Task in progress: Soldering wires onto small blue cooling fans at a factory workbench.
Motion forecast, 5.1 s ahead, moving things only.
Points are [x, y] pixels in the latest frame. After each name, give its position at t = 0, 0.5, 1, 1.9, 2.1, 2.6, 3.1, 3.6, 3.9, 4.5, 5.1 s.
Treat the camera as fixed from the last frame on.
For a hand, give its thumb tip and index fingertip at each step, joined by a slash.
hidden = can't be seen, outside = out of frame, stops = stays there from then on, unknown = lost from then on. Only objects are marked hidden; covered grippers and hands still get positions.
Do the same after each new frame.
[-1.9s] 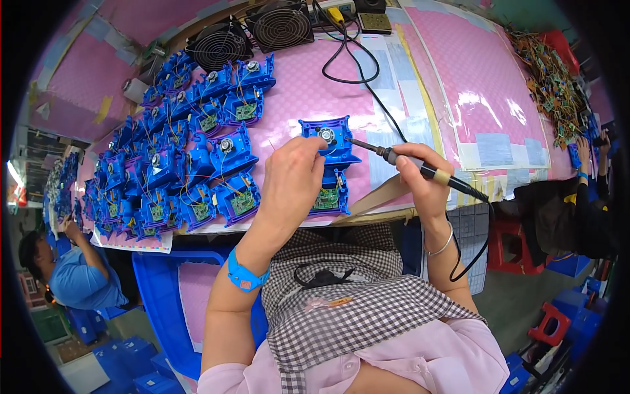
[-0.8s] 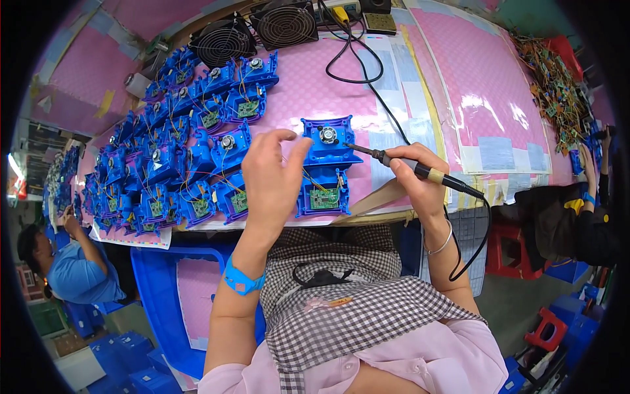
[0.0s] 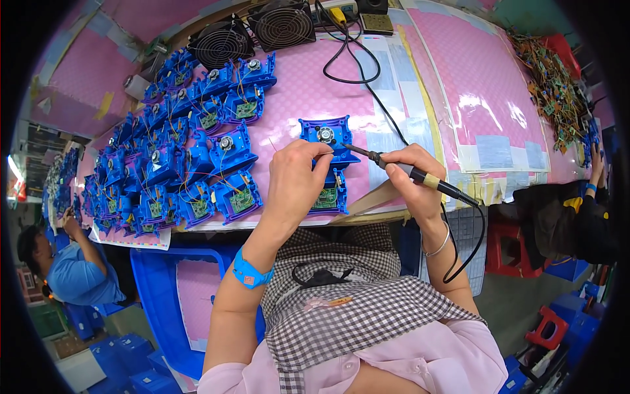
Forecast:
soldering iron: [406, 170] [408, 170] [404, 171] [415, 165] [414, 162] [407, 169] [393, 169] [392, 169] [400, 167] [453, 150] [448, 140]
thin solder wire: [273, 146] [274, 145] [275, 145] [275, 147] [280, 149] [292, 155] [294, 153] [314, 149] [316, 147] [281, 146] hidden
left hand: [328, 157]/[326, 149] [330, 156]/[328, 149] [331, 155]/[328, 148] [330, 154]/[328, 149] [320, 151]/[318, 146] [305, 155]/[296, 155] [303, 151]/[290, 151] [319, 150]/[315, 146] [320, 150]/[316, 144] [322, 152]/[320, 150] [355, 171]/[336, 170]
right hand: [391, 167]/[386, 157] [392, 166]/[387, 155] [390, 167]/[386, 156] [404, 161]/[402, 145] [408, 160]/[406, 143] [398, 167]/[394, 154] [377, 166]/[373, 155] [377, 167]/[375, 153] [384, 164]/[380, 152] [458, 148]/[452, 132] [446, 135]/[438, 121]

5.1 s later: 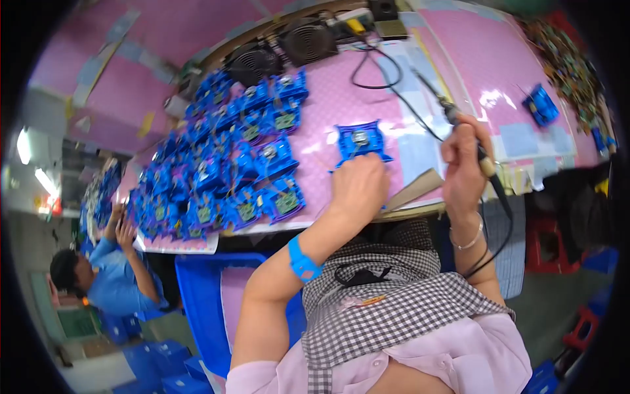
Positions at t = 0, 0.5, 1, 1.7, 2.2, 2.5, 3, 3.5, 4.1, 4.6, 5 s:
soldering iron: [467, 132] [479, 127] [469, 95] [490, 106] [432, 60] [437, 87] [429, 94] [456, 118] [383, 130] [396, 159] [406, 169]
wired blue toy housing assembly: [360, 158] [265, 199] [121, 271] [139, 229] hidden hidden hidden hidden hidden hidden hidden
blue housing half with speaker: hidden hidden hidden hidden hidden hidden [245, 279] [335, 169] [356, 146] [344, 132] [344, 132]
blue housing half with circuit board: hidden hidden hidden hidden hidden hidden [242, 284] [327, 186] [358, 161] [358, 167] [350, 190]
left hand: [387, 172]/[369, 173] [272, 214]/[276, 195] [132, 277]/[127, 273] [135, 217]/[137, 216] [211, 290]/[215, 294] [264, 254]/[266, 261] [240, 288]/[244, 288] [328, 198]/[298, 178] [345, 119]/[336, 140] [327, 104]/[325, 123] [336, 207]/[327, 209]
right hand: [464, 127]/[455, 114] [484, 124]/[473, 112] [475, 88]/[460, 75] [481, 96]/[476, 77] [448, 65]/[426, 49] [451, 88]/[429, 72] [451, 99]/[425, 83] [416, 118]/[428, 119] [370, 164]/[387, 145] [376, 188]/[388, 184] [375, 190]/[393, 192]

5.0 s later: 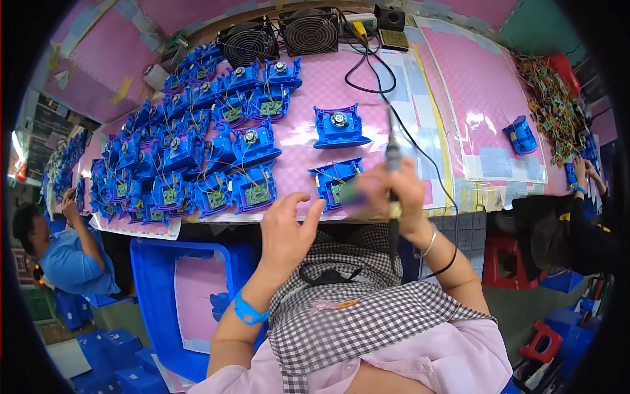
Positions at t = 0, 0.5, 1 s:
soldering iron: [394, 172] [389, 142] [434, 162]
blue housing half with speaker: [339, 127] [348, 129] [342, 143]
left hand: [318, 201]/[307, 203] [316, 200]/[305, 212] [276, 148]/[288, 137]
right hand: [360, 189]/[379, 193] [378, 156]/[385, 157] [443, 160]/[430, 144]

